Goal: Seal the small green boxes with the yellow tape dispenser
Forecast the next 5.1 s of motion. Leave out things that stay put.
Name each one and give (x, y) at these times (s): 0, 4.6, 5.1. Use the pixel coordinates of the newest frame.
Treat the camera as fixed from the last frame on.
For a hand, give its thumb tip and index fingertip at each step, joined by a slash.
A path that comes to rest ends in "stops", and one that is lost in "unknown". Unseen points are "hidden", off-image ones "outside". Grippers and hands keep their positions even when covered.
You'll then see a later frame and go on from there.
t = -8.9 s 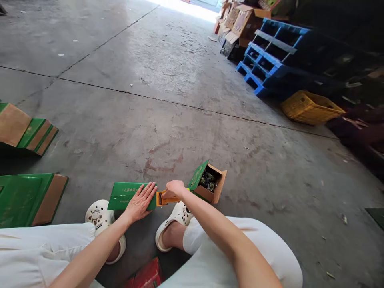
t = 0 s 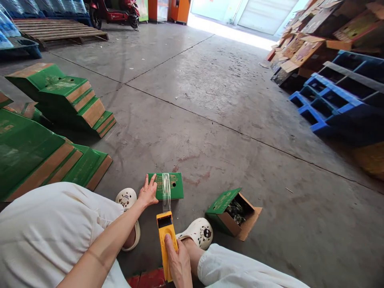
yellow tape dispenser: (167, 242) (171, 199) (178, 201)
small green box: (166, 186) (167, 161) (169, 179)
left hand: (155, 202)/(157, 190) (168, 173)/(174, 154) (167, 170)/(167, 168)
right hand: (169, 234)/(166, 244) (175, 188)/(168, 199) unknown

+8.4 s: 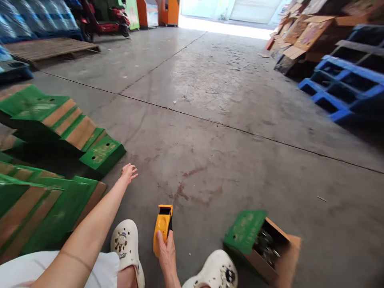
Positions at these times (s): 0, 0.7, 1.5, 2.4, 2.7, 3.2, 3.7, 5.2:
yellow tape dispenser: hidden hidden hidden (209, 235) (209, 234) (209, 235) (209, 235) (207, 226)
small green box: (261, 245) (264, 252) (183, 211) (175, 233) (175, 232) (174, 235) (175, 234) (173, 232)
left hand: (138, 166)/(134, 162) (250, 250)/(245, 245) (174, 201)/(173, 202) (165, 226)/(156, 211) (163, 226)/(159, 210) (165, 211)/(162, 213) (160, 231)/(158, 213) (188, 236)/(187, 217)

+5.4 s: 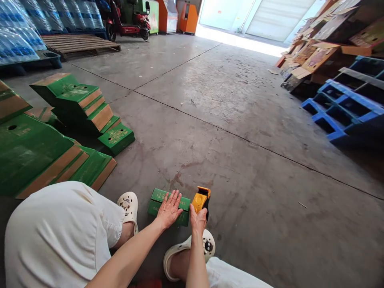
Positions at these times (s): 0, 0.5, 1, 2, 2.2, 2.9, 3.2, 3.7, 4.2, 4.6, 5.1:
yellow tape dispenser: (200, 202) (193, 205) (191, 204) (189, 202) (189, 201) (188, 200) (189, 191) (181, 194) (172, 197) (174, 201) (184, 192)
small green box: (169, 206) (166, 205) (167, 205) (168, 204) (167, 204) (168, 203) (172, 205) (174, 206) (172, 206) (171, 207) (180, 203)
left hand: (180, 208)/(181, 194) (173, 208)/(177, 197) (171, 226)/(175, 193) (166, 221)/(171, 196) (164, 221)/(170, 196) (166, 221)/(170, 197) (167, 220)/(170, 197) (168, 220)/(171, 198) (166, 221)/(172, 198) (165, 219)/(167, 194) (173, 208)/(175, 191)
right hand: (193, 204)/(198, 208) (183, 208)/(190, 206) (183, 208)/(190, 205) (178, 209)/(188, 203) (178, 209)/(188, 202) (180, 205)/(187, 202) (186, 197)/(187, 195) (183, 194)/(182, 198) (175, 204)/(174, 202) (177, 207)/(175, 204) (186, 193)/(185, 195)

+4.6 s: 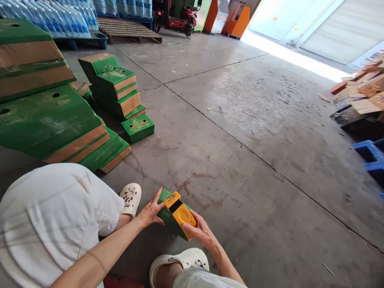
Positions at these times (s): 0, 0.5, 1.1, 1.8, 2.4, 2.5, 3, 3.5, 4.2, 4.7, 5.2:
yellow tape dispenser: (181, 214) (193, 207) (194, 207) (202, 210) (209, 213) (206, 212) (207, 214) (207, 213) (204, 213) (205, 217) (194, 214)
small green box: (173, 216) (184, 215) (184, 218) (186, 217) (186, 217) (184, 215) (184, 216) (183, 214) stops
left hand: (163, 226)/(172, 200) (175, 218)/(181, 200) (176, 218)/(183, 199) (179, 223)/(187, 204) (178, 219)/(187, 206) (178, 219)/(187, 206) (178, 235)/(192, 206) (181, 234)/(193, 210) (183, 233)/(193, 209) (183, 231)/(193, 207) (177, 223)/(185, 203)
right hand: (183, 224)/(180, 217) (195, 210)/(192, 210) (197, 211)/(193, 211) unknown

